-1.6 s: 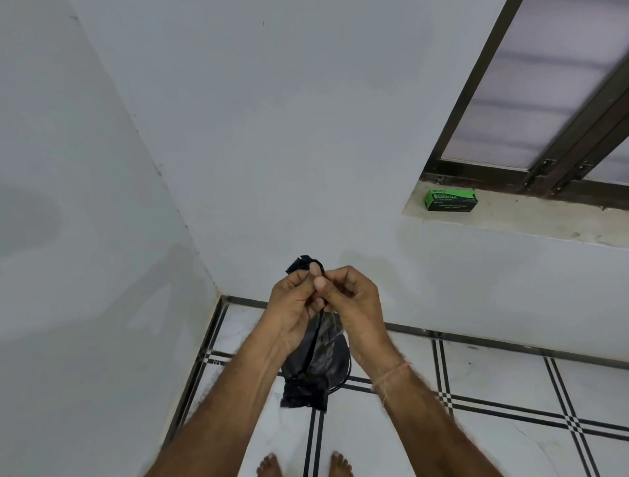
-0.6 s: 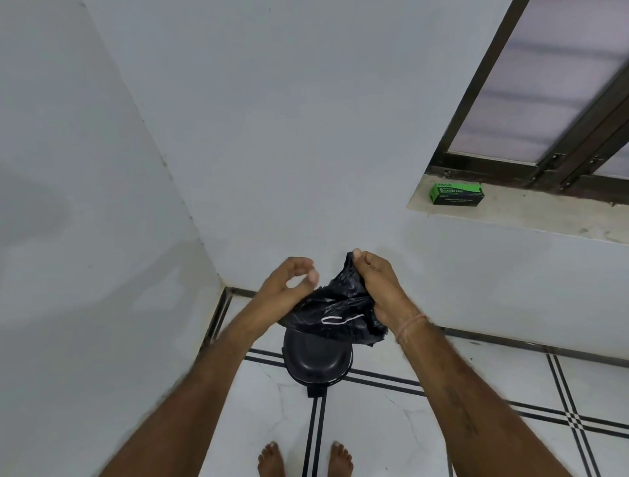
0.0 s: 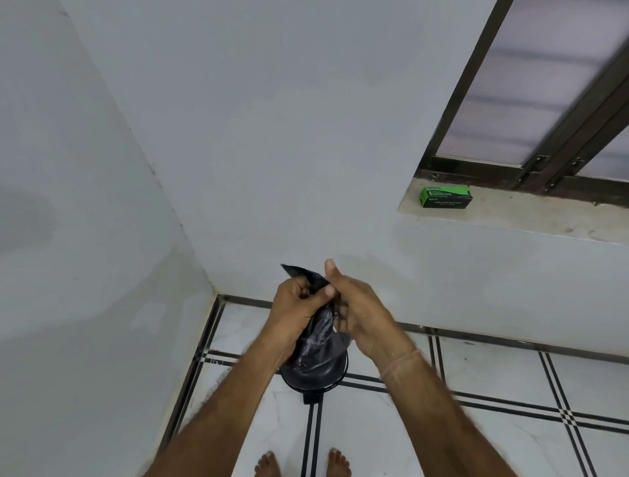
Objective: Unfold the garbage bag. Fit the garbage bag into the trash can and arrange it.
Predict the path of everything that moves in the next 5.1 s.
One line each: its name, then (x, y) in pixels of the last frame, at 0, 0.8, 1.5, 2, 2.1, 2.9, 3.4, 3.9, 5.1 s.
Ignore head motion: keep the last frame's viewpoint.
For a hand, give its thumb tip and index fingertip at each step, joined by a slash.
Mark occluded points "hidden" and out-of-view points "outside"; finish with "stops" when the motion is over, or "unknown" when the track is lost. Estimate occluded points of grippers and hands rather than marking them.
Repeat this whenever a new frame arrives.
black garbage bag: (316, 329) (313, 307) (323, 326) (303, 307) (300, 307) (303, 313) (307, 326) (299, 322) (308, 338)
left hand: (333, 287)/(330, 289) (261, 281)/(286, 291) (283, 305)/(297, 323) (253, 293)/(261, 281) (254, 285)/(264, 277) (298, 312)/(259, 289) (293, 297)/(265, 283) (255, 293)/(268, 293) (295, 331)/(279, 321)
right hand: (324, 264)/(314, 289) (352, 284)/(335, 296) (366, 299)/(362, 289) (360, 286)/(353, 292) (346, 297)/(349, 294) (339, 298)/(340, 288) (327, 286)/(325, 296) (352, 292)/(333, 305) (335, 321)/(334, 317)

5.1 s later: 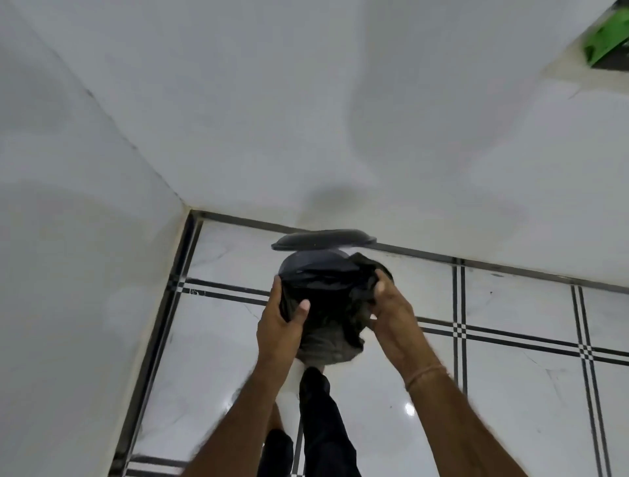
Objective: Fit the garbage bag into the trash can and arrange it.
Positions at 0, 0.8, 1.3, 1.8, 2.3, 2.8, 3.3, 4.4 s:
black garbage bag: (328, 305) (324, 292) (325, 289) (324, 283) (316, 289) (315, 293) (319, 297) (321, 295)
left hand: (309, 295)/(279, 273) (287, 276)/(287, 272) (292, 272)/(285, 259) (279, 258)/(286, 267) (275, 286)/(277, 281) (272, 296)/(272, 299) (266, 316)/(280, 316) (277, 280)/(278, 292)
right hand: (376, 281)/(371, 269) (365, 273)/(358, 274) (352, 270)/(351, 259) (366, 254)/(353, 271) (367, 305)/(362, 305) (361, 304)/(362, 310) (367, 328)/(367, 323) (360, 285)/(358, 299)

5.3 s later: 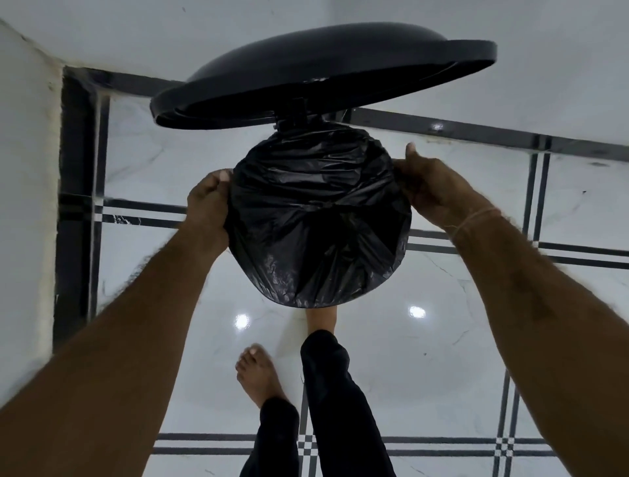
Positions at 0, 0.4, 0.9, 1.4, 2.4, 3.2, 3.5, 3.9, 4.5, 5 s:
black garbage bag: (318, 214) (324, 215) (321, 203) (337, 201) (320, 214) stops
left hand: (234, 176)/(244, 181) (236, 157)/(237, 195) (235, 158)/(236, 201) (235, 160)/(234, 199) (236, 163)/(242, 195) (245, 158)/(253, 181) (229, 155)/(254, 178) (231, 159)/(253, 174) (272, 138)/(271, 144) (272, 138)/(272, 153)
right hand: (404, 152)/(380, 169) (399, 136)/(362, 178) (265, 223)/(263, 219) (286, 206)/(295, 199) (355, 130)/(349, 144) (370, 141)/(360, 143) (380, 147)/(371, 167) (378, 152)/(373, 157) (343, 124)/(343, 132) (352, 131)/(349, 147)

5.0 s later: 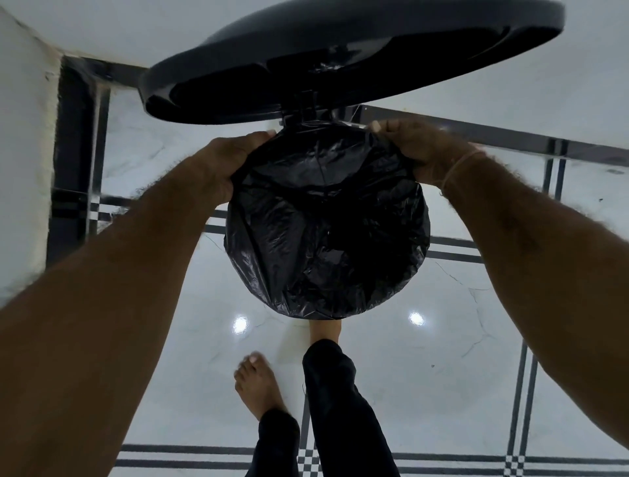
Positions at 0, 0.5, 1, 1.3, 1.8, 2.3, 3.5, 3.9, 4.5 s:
left hand: (280, 134)/(279, 151) (267, 130)/(275, 155) (237, 169)/(254, 180) (224, 174)/(251, 188) (225, 205)/(247, 204) (251, 256)/(253, 260) (249, 275)/(262, 282) (252, 278)/(255, 274) (263, 290)/(287, 289)
right hand: (366, 129)/(361, 146) (376, 132)/(370, 151) (400, 146)/(388, 166) (410, 162)/(400, 175) (415, 176)/(397, 192) (422, 227)/(400, 232) (414, 246)/(407, 257) (422, 245)/(409, 248) (418, 267)/(406, 261)

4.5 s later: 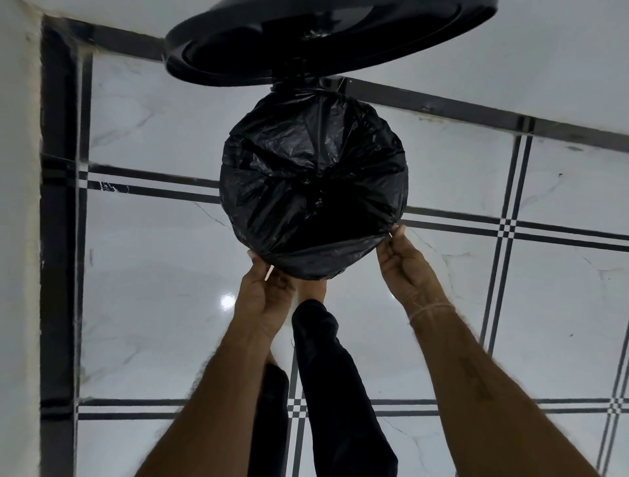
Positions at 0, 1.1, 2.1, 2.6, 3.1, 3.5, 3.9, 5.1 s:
left hand: (256, 248)/(278, 247) (251, 238)/(246, 232) (232, 206)/(244, 219) (242, 209)/(256, 213) (243, 208)/(253, 216) (241, 205)/(252, 208) (243, 204)/(253, 208) (232, 210)/(250, 211)
right hand: (394, 227)/(384, 221) (386, 216)/(386, 213) (395, 183)/(382, 187) (277, 184)/(277, 197) (288, 172)/(287, 177) (300, 137)/(301, 153) (313, 217)/(323, 210) (392, 192)/(386, 192)

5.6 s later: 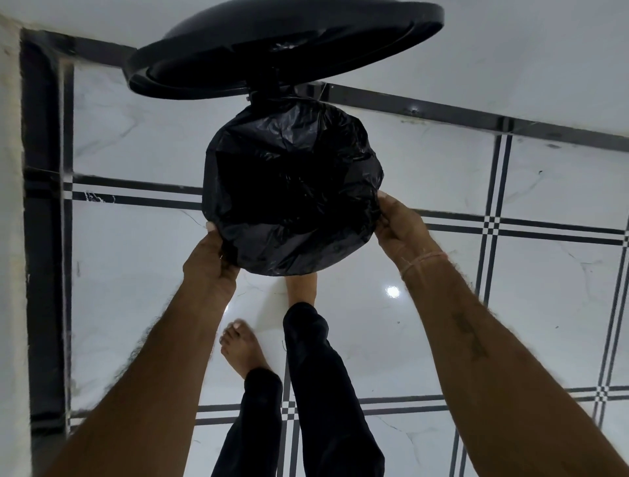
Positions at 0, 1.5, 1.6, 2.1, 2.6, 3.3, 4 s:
black pedal trash can lid: (283, 46) (283, 46) (283, 46) (283, 46) (283, 46) (293, 45) (297, 174)
left hand: (214, 221)/(230, 225) (223, 230)/(221, 218) (214, 218)/(215, 202) (194, 161)/(219, 174) (216, 139)/(224, 158) (141, 96)/(153, 95) (207, 171)/(175, 140)
right hand: (369, 199)/(365, 198) (383, 187)/(378, 189) (383, 161)/(373, 174) (363, 132)/(355, 151) (348, 121)/(344, 138) (447, 26)/(420, 29) (366, 162)/(372, 138)

